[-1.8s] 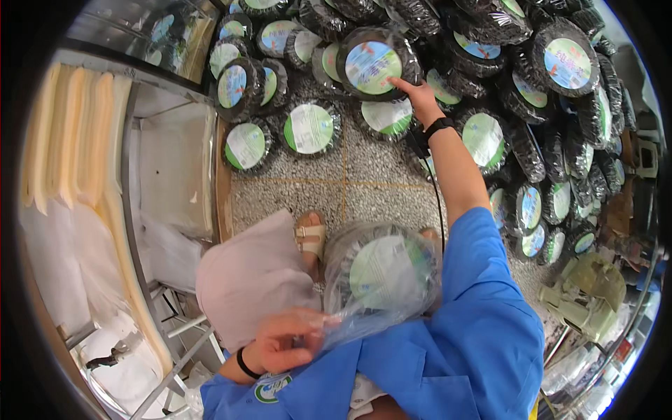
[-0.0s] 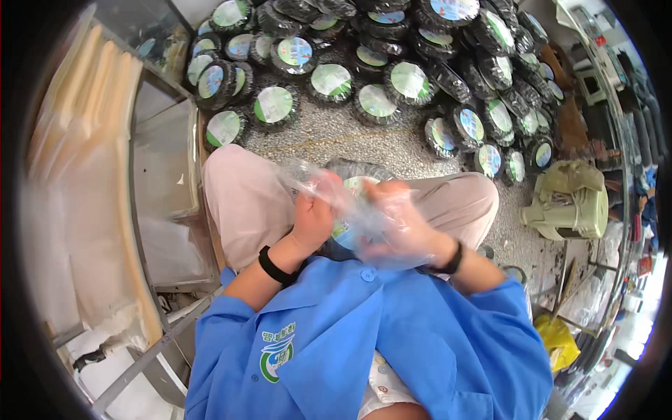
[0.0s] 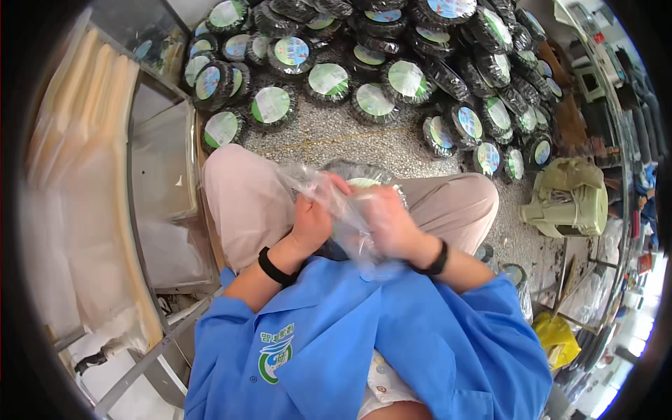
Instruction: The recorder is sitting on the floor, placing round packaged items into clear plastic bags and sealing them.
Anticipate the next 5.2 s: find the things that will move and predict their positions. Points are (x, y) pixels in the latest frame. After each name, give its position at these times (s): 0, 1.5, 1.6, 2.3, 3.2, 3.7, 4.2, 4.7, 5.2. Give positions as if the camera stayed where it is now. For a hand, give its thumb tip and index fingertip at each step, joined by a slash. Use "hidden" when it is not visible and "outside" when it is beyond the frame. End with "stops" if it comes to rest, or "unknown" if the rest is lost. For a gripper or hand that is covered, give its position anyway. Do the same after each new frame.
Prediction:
clear plastic bag: (349, 208) (347, 200) (347, 200) (357, 202) (353, 201) (375, 202) (534, 289) stops
round seaweed pack: (352, 210) (350, 205) (350, 204) (351, 191) (337, 174) (360, 178) hidden hidden hidden
left hand: (326, 187)/(339, 190) (332, 184)/(335, 181) (331, 183)/(332, 181) (321, 184)/(313, 189) (311, 157)/(316, 150) (318, 140)/(318, 133) (441, 247)/(443, 234) (278, 290)/(257, 284) (260, 290)/(249, 288)
right hand: (354, 228)/(350, 192) (350, 209)/(345, 187) (356, 211)/(353, 191) (328, 217)/(320, 206) (320, 176)/(329, 173) (388, 211)/(392, 188) (460, 375)/(452, 370) (402, 185)/(396, 189) (290, 271)/(283, 269)

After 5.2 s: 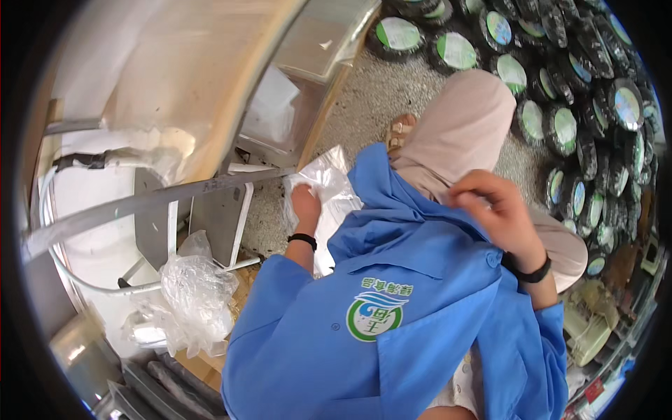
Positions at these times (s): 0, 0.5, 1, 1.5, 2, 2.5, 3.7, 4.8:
clear plastic bag: (323, 199) (323, 186) (562, 153) (598, 185) (560, 145) (541, 165) (550, 118) (555, 158)
round seaweed pack: (572, 191) (572, 191) (572, 191) (572, 191) (572, 191) (572, 191) (577, 186) (490, 169)
left hand: (317, 198)/(307, 190) (357, 202)/(359, 194) (426, 33)/(417, 25) (584, 138)/(578, 141) (567, 154)/(559, 156) (510, 110)/(508, 111) (556, 93)/(557, 83) (555, 190)/(571, 182)
right hand: (463, 200)/(457, 194) (416, 177)/(406, 164) (610, 209)/(588, 174) (627, 206)/(622, 193) (566, 178)/(570, 173) (580, 206)/(578, 207) (576, 203)/(589, 198) (494, 163)/(492, 146)

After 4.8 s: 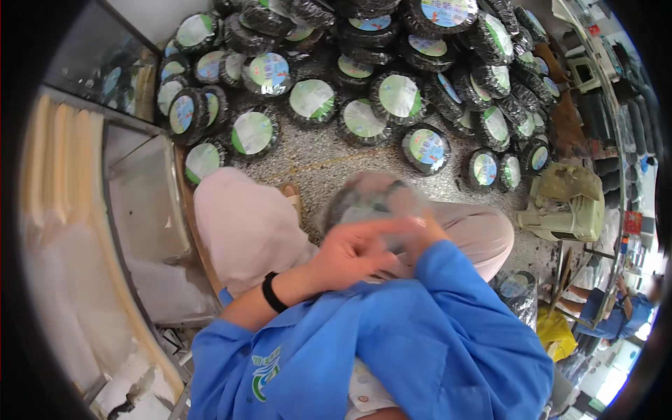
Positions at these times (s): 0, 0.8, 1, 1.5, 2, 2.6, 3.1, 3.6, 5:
clear plastic bag: (368, 215) (335, 172) (323, 178) (364, 233) (369, 243) (330, 165) (345, 169) (316, 164) (394, 182)
round seaweed pack: (359, 205) (329, 181) (333, 207) (324, 222) hidden hidden hidden hidden hidden
round seaweed pack: (399, 97) (386, 83) (333, 163) (366, 211) (338, 240) (322, 133) hidden hidden hidden
round seaweed pack: (364, 120) (364, 120) (364, 120) (364, 120) (364, 120) (361, 124) (357, 198) (323, 172) hidden
round seaweed pack: (312, 101) (312, 101) (312, 101) (312, 101) (312, 101) (312, 101) (312, 101) (312, 101) (354, 220)
left hand: (383, 255)/(403, 224) (293, 179)/(286, 155) (280, 171)/(270, 147) (419, 253)/(436, 225) (415, 286)/(444, 241) (297, 206)/(314, 164) (305, 166)/(300, 124) (320, 225)/(333, 174) (309, 240)/(290, 157)
right hand: (356, 199)/(347, 181) (403, 110)/(394, 107) (363, 178)/(355, 144) (377, 207)/(367, 182) (361, 230)/(360, 227) (369, 126)/(377, 138) (374, 200)/(366, 178) (365, 88)/(352, 105) (437, 150)/(450, 155)

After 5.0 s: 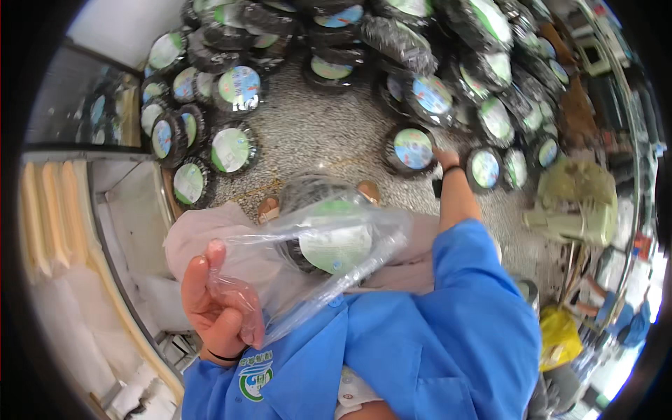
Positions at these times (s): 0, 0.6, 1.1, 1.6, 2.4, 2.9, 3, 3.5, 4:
clear plastic bag: (320, 247) (342, 298) (350, 395) (292, 288) (329, 266) (322, 274) (324, 270) (339, 281) (330, 269)
round seaweed pack: (332, 237) (344, 224) hidden hidden hidden hidden hidden hidden hidden
round seaweed pack: (411, 149) (510, 155) (348, 307) (313, 293) (328, 292) (326, 293) (324, 284) (339, 301) (334, 284)
left hand: (236, 310)/(192, 251) (300, 306)/(266, 226) (309, 402)/(284, 366) (265, 296)/(246, 271) (292, 226)/(303, 220) (338, 264)/(324, 239) (346, 268)/(330, 240) (333, 267)/(326, 236) (316, 255)/(309, 223)
right hand: (428, 147)/(444, 151) (495, 208)/(477, 164) (335, 277)/(321, 260) (332, 284)/(311, 263) (374, 245)/(346, 234) (338, 266)/(325, 238) (322, 278)/(319, 240) (341, 248)/(323, 257) (327, 258)/(333, 252)

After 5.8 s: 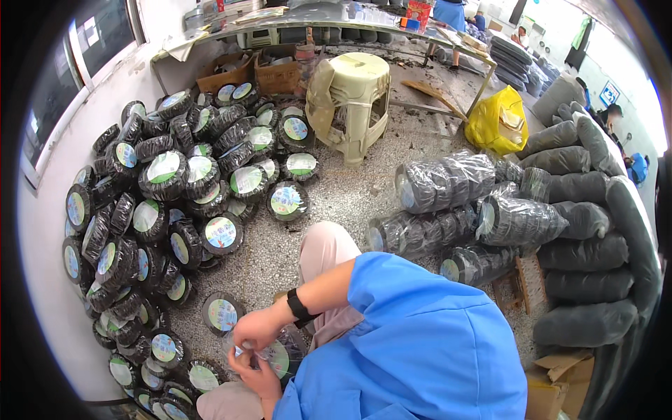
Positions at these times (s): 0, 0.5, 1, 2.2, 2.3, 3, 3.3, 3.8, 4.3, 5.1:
clear plastic bag: (268, 355) (260, 357) (255, 364) hidden hidden hidden hidden hidden hidden hidden
clear plastic bag: hidden hidden hidden outside outside outside outside (270, 259) (278, 261) (221, 292)
round seaweed pack: (273, 357) (265, 360) (258, 364) hidden hidden hidden hidden hidden hidden hidden
left hand: (259, 355)/(232, 347) (246, 355)/(229, 347) (237, 355)/(234, 357) outside outside outside outside (247, 377)/(223, 356) (271, 362)/(269, 353) (204, 325)/(205, 332)
right hand: (255, 350)/(254, 348) (243, 347)/(238, 340) (243, 351)/(243, 345) (296, 313)/(293, 316) (286, 314)/(285, 316) (254, 414)/(256, 416) (260, 417)/outside (287, 193)/(272, 204) (320, 151)/(303, 142) (209, 208)/(207, 201)

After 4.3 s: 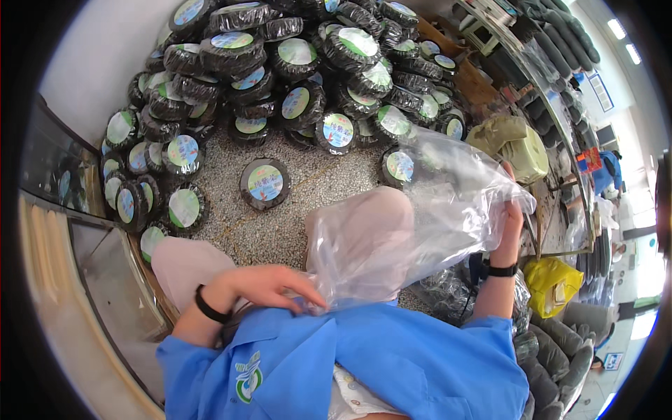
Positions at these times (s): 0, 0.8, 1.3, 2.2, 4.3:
clear plastic bag: (415, 215) (337, 179) (311, 209) (254, 233) (206, 238)
round seaweed pack: (337, 131) (337, 131) (337, 131) (338, 129) (238, 259)
left hand: (310, 274)/(323, 267) (284, 183)/(278, 189) (279, 207)/(266, 226) (211, 240)/(216, 245) (205, 261)/(199, 238)
right hand: (513, 191)/(501, 168) (404, 119)/(405, 112) (305, 218)/(306, 216) (327, 159)/(330, 143) (249, 261)/(244, 263)

